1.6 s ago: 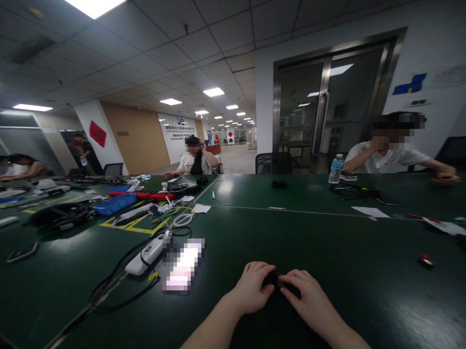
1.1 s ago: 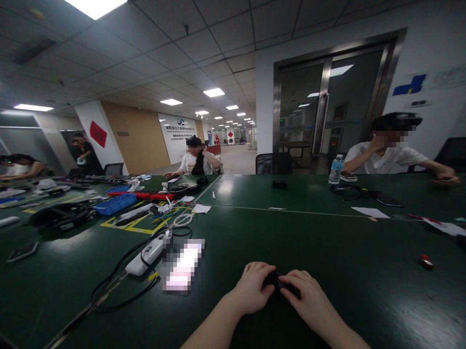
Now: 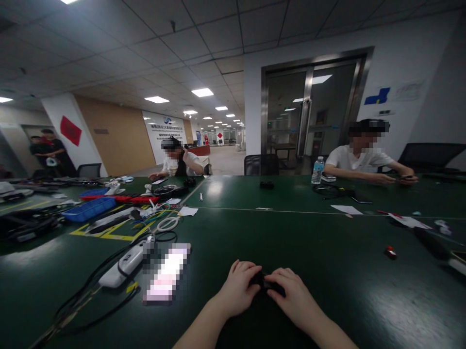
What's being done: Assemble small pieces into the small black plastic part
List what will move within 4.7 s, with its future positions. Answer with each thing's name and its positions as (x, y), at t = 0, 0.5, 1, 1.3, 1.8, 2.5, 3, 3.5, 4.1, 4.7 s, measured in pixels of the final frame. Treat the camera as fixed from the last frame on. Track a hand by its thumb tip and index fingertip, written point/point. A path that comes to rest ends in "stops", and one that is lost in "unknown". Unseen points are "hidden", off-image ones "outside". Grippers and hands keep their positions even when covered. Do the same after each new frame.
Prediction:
small gray metallic piece: hidden hidden hidden hidden (271, 273) (298, 251) (316, 248) (322, 248) (318, 249) (306, 250)
right hand: (271, 292)/(263, 282) (270, 292)/(262, 284) (270, 291)/(261, 282) (269, 289)/(262, 281) (277, 279)/(272, 268) (299, 255)/(298, 245) (319, 244)/(317, 242) (325, 244)/(323, 242) (320, 246)/(317, 243) (310, 248)/(306, 243)

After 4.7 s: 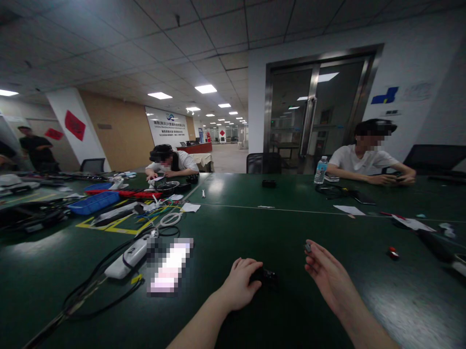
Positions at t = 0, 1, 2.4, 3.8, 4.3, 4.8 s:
small gray metallic piece: (308, 248) (272, 269) (267, 283) (268, 279) hidden hidden
right hand: (312, 245)/(308, 241) (275, 271)/(272, 262) (269, 290)/(263, 277) (271, 284)/(264, 275) stops

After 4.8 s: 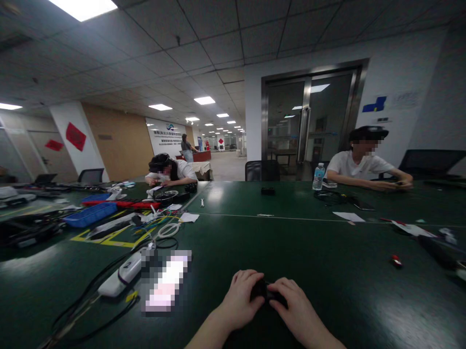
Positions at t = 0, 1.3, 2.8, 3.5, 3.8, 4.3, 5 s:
small gray metallic piece: hidden (270, 295) (301, 261) (307, 259) (304, 259) (295, 262) (283, 271)
right hand: (274, 302)/(265, 293) (273, 300)/(265, 290) (304, 260)/(302, 256) (310, 259)/(307, 254) (308, 258)/(306, 255) (299, 264)/(298, 258) (284, 275)/(283, 265)

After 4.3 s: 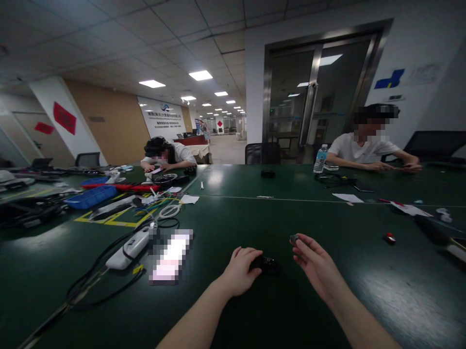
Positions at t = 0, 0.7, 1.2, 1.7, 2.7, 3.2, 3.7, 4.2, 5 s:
small gray metallic piece: (293, 239) (281, 247) (272, 257) (268, 264) hidden hidden hidden (268, 264) (268, 264)
right hand: (298, 241)/(297, 236) (283, 251)/(282, 242) (275, 261)/(272, 252) (271, 269)/(266, 258) (271, 272)/(264, 265) (272, 271)/(263, 264) (271, 273)/(263, 266) (276, 275)/(271, 251) (276, 275)/(270, 253)

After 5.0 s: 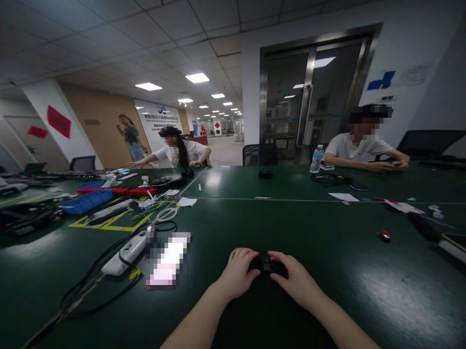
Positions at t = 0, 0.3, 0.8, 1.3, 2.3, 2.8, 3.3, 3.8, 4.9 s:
small gray metallic piece: (267, 266) (267, 266) (267, 266) (266, 267) (267, 267) (269, 262) (278, 250) (286, 243) (301, 236)
right hand: (274, 276)/(269, 254) (274, 276)/(269, 255) (273, 272)/(268, 256) (271, 273)/(263, 260) (269, 274)/(263, 266) (274, 267)/(268, 258) (281, 257)/(276, 245) (288, 248)/(285, 238) (304, 236)/(300, 228)

